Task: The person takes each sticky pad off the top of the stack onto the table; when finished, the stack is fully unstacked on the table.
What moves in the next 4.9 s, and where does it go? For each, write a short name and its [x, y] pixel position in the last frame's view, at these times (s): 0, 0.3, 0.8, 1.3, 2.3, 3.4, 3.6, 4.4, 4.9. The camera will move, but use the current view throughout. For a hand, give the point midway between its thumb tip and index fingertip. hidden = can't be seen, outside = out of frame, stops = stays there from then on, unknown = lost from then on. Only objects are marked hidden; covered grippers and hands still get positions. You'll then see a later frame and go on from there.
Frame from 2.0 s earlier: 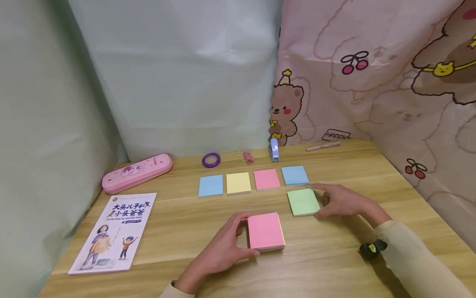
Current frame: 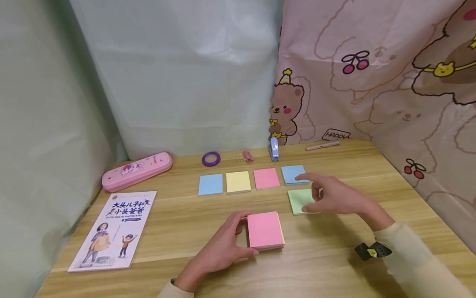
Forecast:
pink sticky note pad: [265, 229] [265, 229] [265, 230] [265, 230] [274, 204] [273, 201] stops
right hand: [291, 197] [274, 217] [265, 232] [266, 232] [274, 206] [272, 201] stops

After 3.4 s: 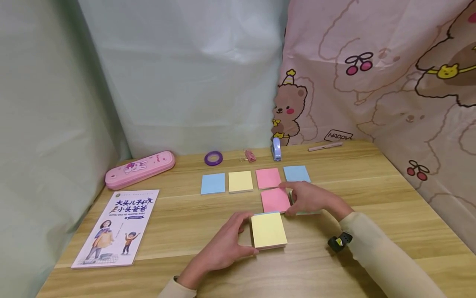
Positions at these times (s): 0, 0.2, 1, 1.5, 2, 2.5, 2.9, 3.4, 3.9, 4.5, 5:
left hand: [249, 235] [249, 235] [249, 235] [249, 235] [249, 235] [250, 234] [250, 233] [250, 233] [250, 233] [246, 231] [241, 227]
right hand: [274, 201] [274, 203] [273, 204] [274, 202] [273, 217] [270, 232] stops

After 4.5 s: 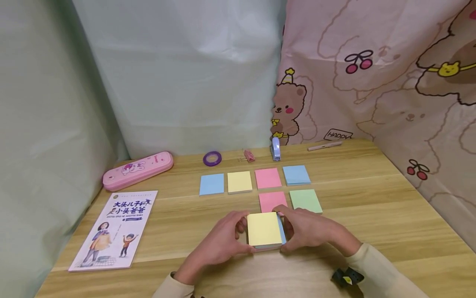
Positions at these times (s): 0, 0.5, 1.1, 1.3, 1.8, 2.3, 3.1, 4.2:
yellow sticky note pad: [264, 228] [260, 226] [243, 207] [236, 200] [239, 203] stops
left hand: [245, 232] [240, 228] [224, 210] [219, 203] [221, 205] [223, 208] [224, 210] [246, 228]

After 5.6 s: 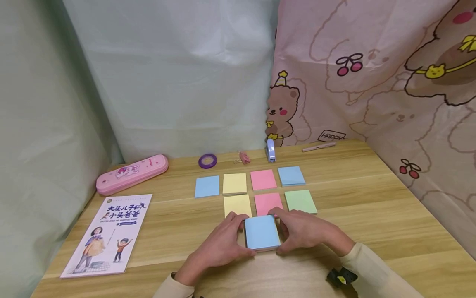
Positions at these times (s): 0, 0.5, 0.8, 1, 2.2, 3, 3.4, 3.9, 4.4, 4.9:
blue sticky note pad: [262, 232] [257, 233] [253, 233] [251, 232] [206, 211] stops
left hand: [244, 238] [239, 238] [237, 236] [234, 235] [190, 213] [189, 215] [189, 215] [188, 215] [196, 213] [230, 233]

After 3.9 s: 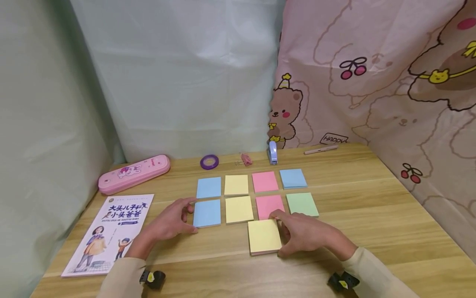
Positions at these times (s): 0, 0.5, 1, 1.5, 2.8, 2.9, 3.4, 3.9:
left hand: [189, 216] [197, 214] [232, 235] [247, 244] stops

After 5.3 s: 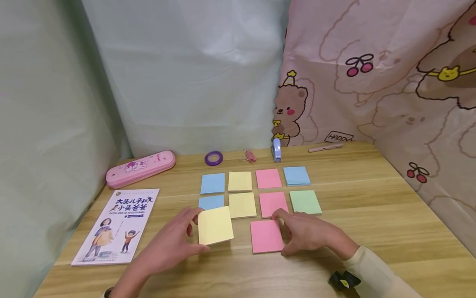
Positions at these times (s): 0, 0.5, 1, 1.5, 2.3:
yellow sticky note pad: [215, 225] [209, 237] [209, 241] stops
left hand: [200, 231] [193, 242] [194, 246] stops

